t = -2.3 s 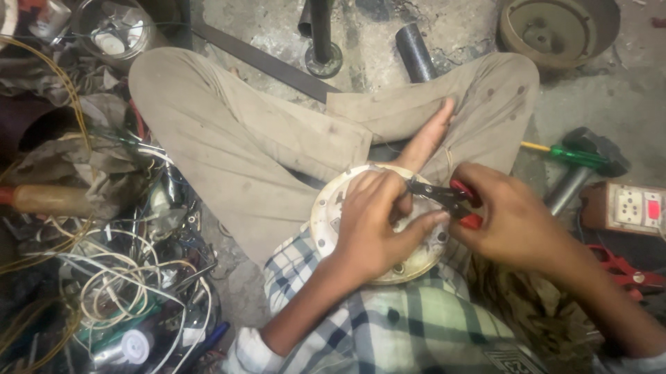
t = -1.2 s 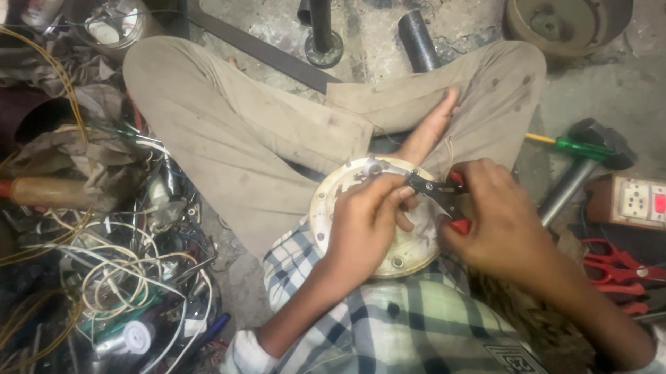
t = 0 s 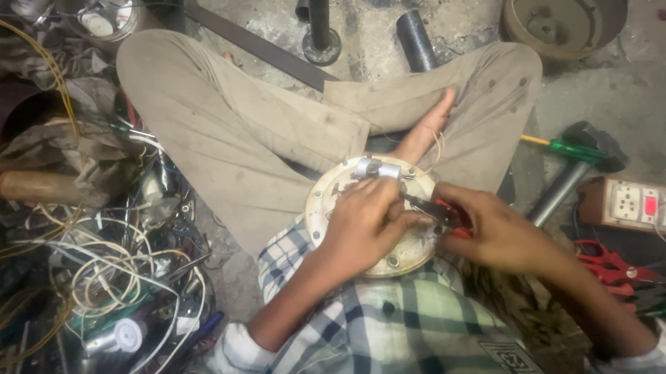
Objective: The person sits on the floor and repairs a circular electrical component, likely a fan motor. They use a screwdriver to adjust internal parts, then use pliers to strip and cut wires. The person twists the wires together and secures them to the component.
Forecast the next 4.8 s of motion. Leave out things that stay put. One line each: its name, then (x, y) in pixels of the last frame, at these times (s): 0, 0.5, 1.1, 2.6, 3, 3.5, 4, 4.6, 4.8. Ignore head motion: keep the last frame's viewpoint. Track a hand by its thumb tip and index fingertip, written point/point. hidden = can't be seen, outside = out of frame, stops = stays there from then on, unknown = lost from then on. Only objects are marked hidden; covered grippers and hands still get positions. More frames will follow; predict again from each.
red-handled wire stripper pliers: (437, 211) (435, 214) (434, 215) (436, 202) (438, 204) (442, 217) (443, 201) (486, 188) (472, 196)
left hand: (424, 218)/(393, 209) (414, 207)/(383, 210) (415, 215)/(384, 208) (405, 199)/(406, 194) (408, 202)/(409, 205) (417, 211)/(389, 208) (418, 186)/(387, 205) (339, 194)/(325, 168) (344, 226)/(336, 201)
right hand: (437, 246)/(430, 212) (438, 244)/(419, 209) (444, 247)/(422, 219) (442, 237)/(450, 193) (442, 237)/(455, 205) (441, 249)/(426, 218) (436, 237)/(419, 212) (478, 225)/(469, 201) (466, 231)/(460, 212)

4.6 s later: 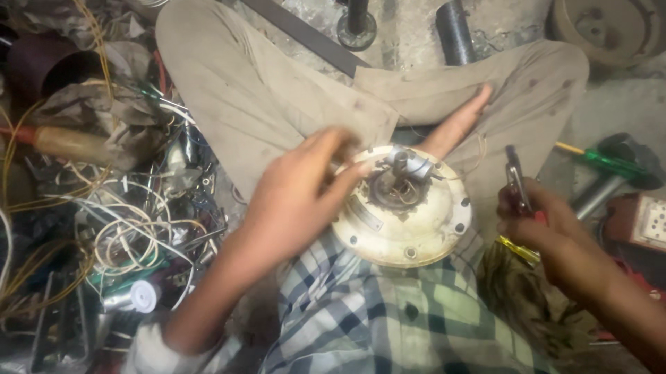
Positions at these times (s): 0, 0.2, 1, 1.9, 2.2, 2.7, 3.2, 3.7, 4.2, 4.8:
red-handled wire stripper pliers: (519, 189) (503, 196) (494, 202) (475, 174) (477, 173) (493, 178) (480, 180) (482, 184) (484, 182) (475, 195)
round cream fan motor: (402, 206) (403, 205) (414, 208) (411, 207) (411, 208) (422, 207) (429, 212) (421, 212) (415, 205) (406, 204)
thin yellowish lead wires: (482, 150) (482, 150) (482, 150) (477, 123) (478, 120) (499, 119) (528, 118) (518, 116) (507, 113) (501, 125)
left hand: (369, 180)/(357, 153) (371, 213)/(365, 188) (423, 198)/(442, 180) (455, 170)/(460, 152) (455, 171)/(462, 154) (457, 165)/(465, 152) (446, 163)/(454, 159) (451, 166)/(460, 163) (464, 185)/(454, 162) (464, 201)/(459, 153)
right hand: (507, 226)/(498, 201) (494, 231)/(488, 212) (481, 234)/(490, 204) (473, 209)/(491, 157) (471, 203)/(490, 160) (485, 205)/(506, 167) (481, 209)/(500, 169) (480, 205)/(500, 175) (477, 209)/(492, 182) (472, 227)/(462, 193)

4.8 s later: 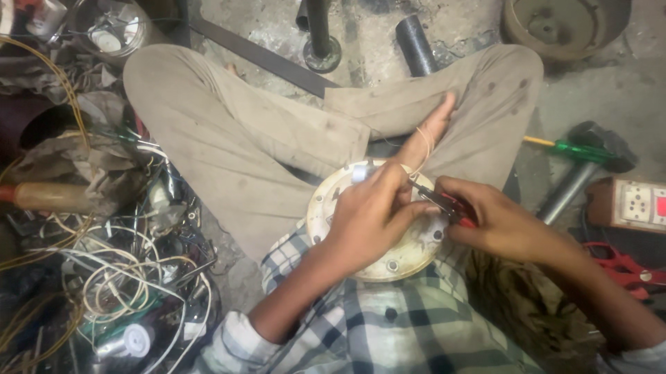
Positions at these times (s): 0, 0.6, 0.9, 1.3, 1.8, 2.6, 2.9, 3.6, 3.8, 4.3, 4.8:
red-handled wire stripper pliers: (445, 204) (442, 211) (439, 213) (444, 195) (429, 208) (431, 211) (442, 212) (441, 215) (440, 213) (451, 214) (439, 200)
left hand: (430, 213)/(418, 168) (419, 208)/(385, 208) (415, 205)/(397, 206) (413, 176)/(384, 200) (400, 179)/(424, 156) (404, 185)/(403, 191) (423, 223)/(391, 209) (418, 205)/(387, 210) (416, 200)/(392, 205) (415, 201)/(397, 205) (412, 194)/(421, 183)
right hand: (446, 235)/(433, 203) (448, 244)/(420, 209) (445, 249)/(420, 212) (436, 239)/(427, 211) (432, 243)/(437, 195) (430, 243)/(434, 210) (442, 247)/(427, 210) (439, 249)/(419, 213) (436, 248)/(416, 212) (437, 241)/(438, 211) (443, 233)/(450, 186)

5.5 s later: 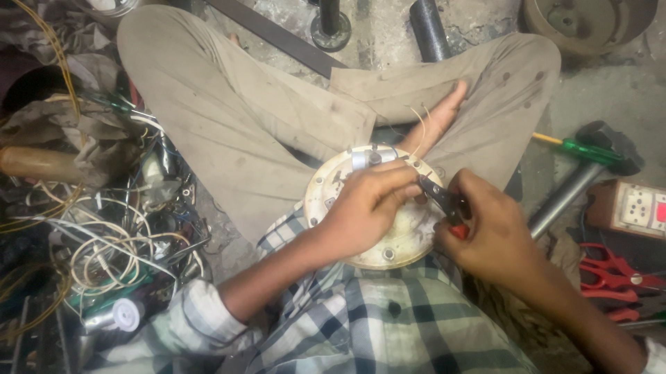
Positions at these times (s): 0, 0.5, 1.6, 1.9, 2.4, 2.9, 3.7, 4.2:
red-handled wire stripper pliers: (445, 199) (447, 206) (443, 215) (446, 210) (450, 210) (443, 194) (498, 169) (452, 188)
left hand: (414, 194)/(417, 190) (432, 216)/(396, 206) (423, 219)/(384, 208) (419, 201)/(391, 202) (421, 182)/(401, 187) (419, 186)/(442, 113) (431, 212)/(395, 196) (403, 185)/(422, 169)
right hand: (445, 224)/(457, 201) (444, 236)/(439, 209) (459, 249)/(432, 212) (456, 244)/(432, 199) (436, 242)/(435, 203) (442, 227)/(455, 179) (484, 203)/(492, 191) (453, 210)/(462, 172)

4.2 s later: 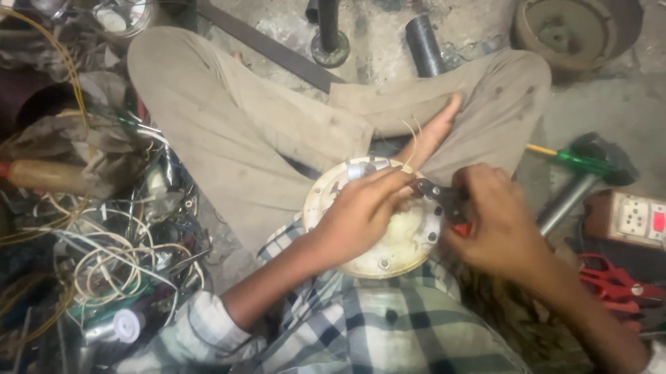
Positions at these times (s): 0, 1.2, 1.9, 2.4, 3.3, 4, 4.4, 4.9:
red-handled wire stripper pliers: (447, 199) (439, 208) (444, 219) (436, 222) (491, 204) hidden hidden (529, 192)
left hand: (399, 196)/(417, 181) (424, 219)/(402, 204) (419, 211)/(403, 205) (414, 221)/(396, 212) (423, 193)/(398, 202) (399, 220)/(396, 196) (332, 203)/(327, 175) (348, 205)/(347, 182)
right hand: (450, 221)/(457, 184) (443, 237)/(438, 205) (456, 253)/(428, 218) (444, 257)/(426, 230) (468, 229)/(469, 208) (485, 192)/(534, 165) (467, 192)/(461, 175) (403, 210)/(394, 191)

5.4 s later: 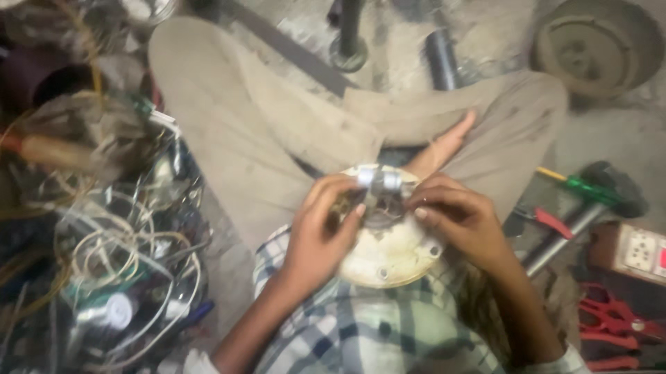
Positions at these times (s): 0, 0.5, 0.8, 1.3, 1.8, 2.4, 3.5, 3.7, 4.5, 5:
round cream fan motor: (380, 224) (394, 226) (391, 229) (384, 228) (385, 227) (387, 227) (388, 231) (387, 229) (392, 236) (394, 237)
thin yellowish lead wires: (460, 177) (449, 165) (450, 171) (458, 180) (465, 197) (462, 193) (468, 197) (466, 198) (467, 219) (464, 215)
left hand: (363, 209)/(360, 186) (388, 176)/(388, 170) (416, 186)/(404, 176) (422, 193)/(419, 181) (414, 190)/(423, 179) (433, 204)/(409, 152) (459, 198)/(459, 195) (446, 193)/(453, 188) (464, 221)/(464, 216) (460, 229)/(460, 219)
right hand: (419, 216)/(412, 205) (456, 143)/(461, 130) (467, 160)/(469, 144) (478, 165)/(473, 156) (485, 186)/(477, 171) (476, 178)/(467, 165) (510, 147)/(511, 129) (512, 158)/(526, 125) (485, 218)/(480, 225) (496, 213)/(480, 202)

